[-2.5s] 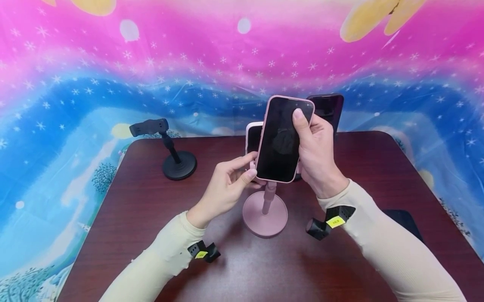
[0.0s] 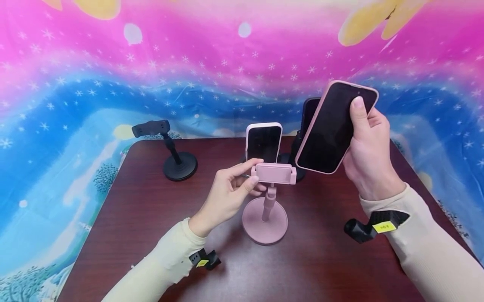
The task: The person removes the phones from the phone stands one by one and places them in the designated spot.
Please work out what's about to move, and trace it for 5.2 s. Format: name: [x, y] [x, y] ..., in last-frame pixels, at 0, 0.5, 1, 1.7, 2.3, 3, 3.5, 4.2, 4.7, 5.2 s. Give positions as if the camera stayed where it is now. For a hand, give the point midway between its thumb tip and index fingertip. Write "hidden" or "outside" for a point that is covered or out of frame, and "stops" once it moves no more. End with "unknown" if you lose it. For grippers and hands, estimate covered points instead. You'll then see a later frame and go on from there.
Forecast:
phone in pink case: [336, 128] [338, 139] [341, 149] [338, 162] [337, 169] [339, 178] [340, 186] [345, 193] [344, 198] [348, 202]
pink phone stand: [270, 201] [269, 202] [270, 201] [270, 201] [270, 201] [268, 198] [259, 196] [248, 196] [240, 195] [231, 187]
left hand: [262, 170] [263, 170] [263, 170] [264, 169] [265, 170] [262, 167] [252, 167] [239, 165] [226, 162] [214, 155]
right hand: [351, 96] [352, 109] [352, 121] [350, 136] [347, 144] [349, 157] [350, 165] [353, 171] [352, 177] [355, 182]

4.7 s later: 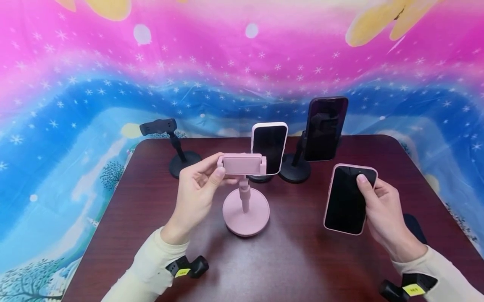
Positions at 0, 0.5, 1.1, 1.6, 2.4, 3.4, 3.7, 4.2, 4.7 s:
phone in pink case: [349, 199] [353, 203] [357, 207] [357, 211] [362, 217] [364, 221] [364, 221] [363, 224] [373, 232]
pink phone stand: [245, 193] [236, 185] [228, 175] [224, 168] [218, 155] [218, 144] stops
left hand: [232, 161] [220, 153] [210, 143] [205, 133] [202, 122] [202, 110] stops
right hand: [357, 178] [360, 182] [364, 188] [363, 193] [367, 198] [367, 203] [367, 203] [365, 206] [371, 213]

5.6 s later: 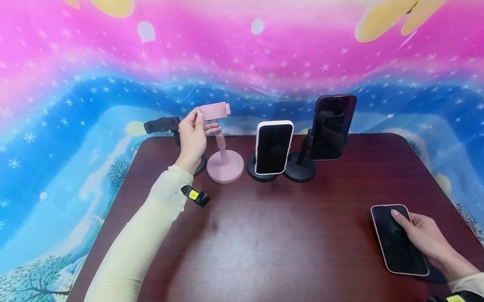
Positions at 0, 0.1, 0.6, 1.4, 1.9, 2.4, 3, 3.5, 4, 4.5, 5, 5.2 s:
right hand: [394, 221] [395, 222] [398, 224] [402, 227] [403, 227] [403, 227] [401, 229] [401, 230] [398, 229] stops

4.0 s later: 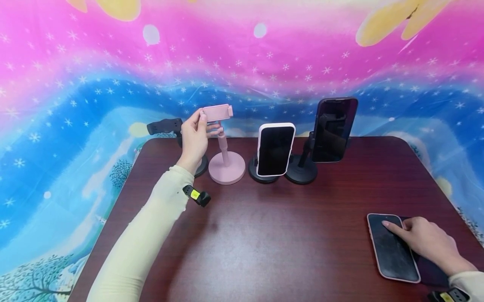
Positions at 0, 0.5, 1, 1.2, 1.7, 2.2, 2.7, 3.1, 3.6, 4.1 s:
left hand: [211, 110] [211, 110] [211, 110] [211, 110] [211, 109] [210, 109] [210, 109] [210, 109] [206, 116] [205, 130]

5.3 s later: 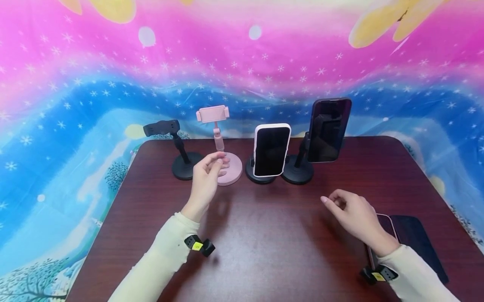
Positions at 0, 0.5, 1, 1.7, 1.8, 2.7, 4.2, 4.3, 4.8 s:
phone in white case: [271, 150] [271, 150] [271, 150] [271, 150] [271, 150] [271, 150] [268, 151] [269, 153] [272, 160]
black phone stand: [260, 178] [260, 178] [260, 178] [260, 178] [260, 178] [262, 178] [263, 183] [263, 186] [265, 193]
left hand: [226, 157] [236, 160] [244, 160] [249, 153] [249, 153] [260, 154] [257, 154] [258, 155] [260, 163]
right hand: [327, 201] [309, 195] [297, 184] [288, 163] [287, 161] [280, 154] [277, 159] [278, 160] [281, 168]

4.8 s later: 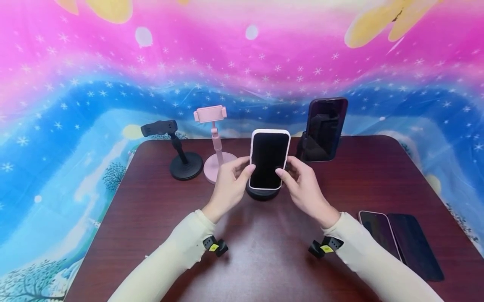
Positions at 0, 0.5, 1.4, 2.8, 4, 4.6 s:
phone in white case: [269, 159] [272, 173] [281, 194] stops
black phone stand: [262, 193] [265, 205] hidden hidden hidden hidden
left hand: [258, 162] [261, 177] [268, 199] stops
right hand: [278, 167] [283, 181] [292, 202] [295, 194] [283, 186] [282, 184]

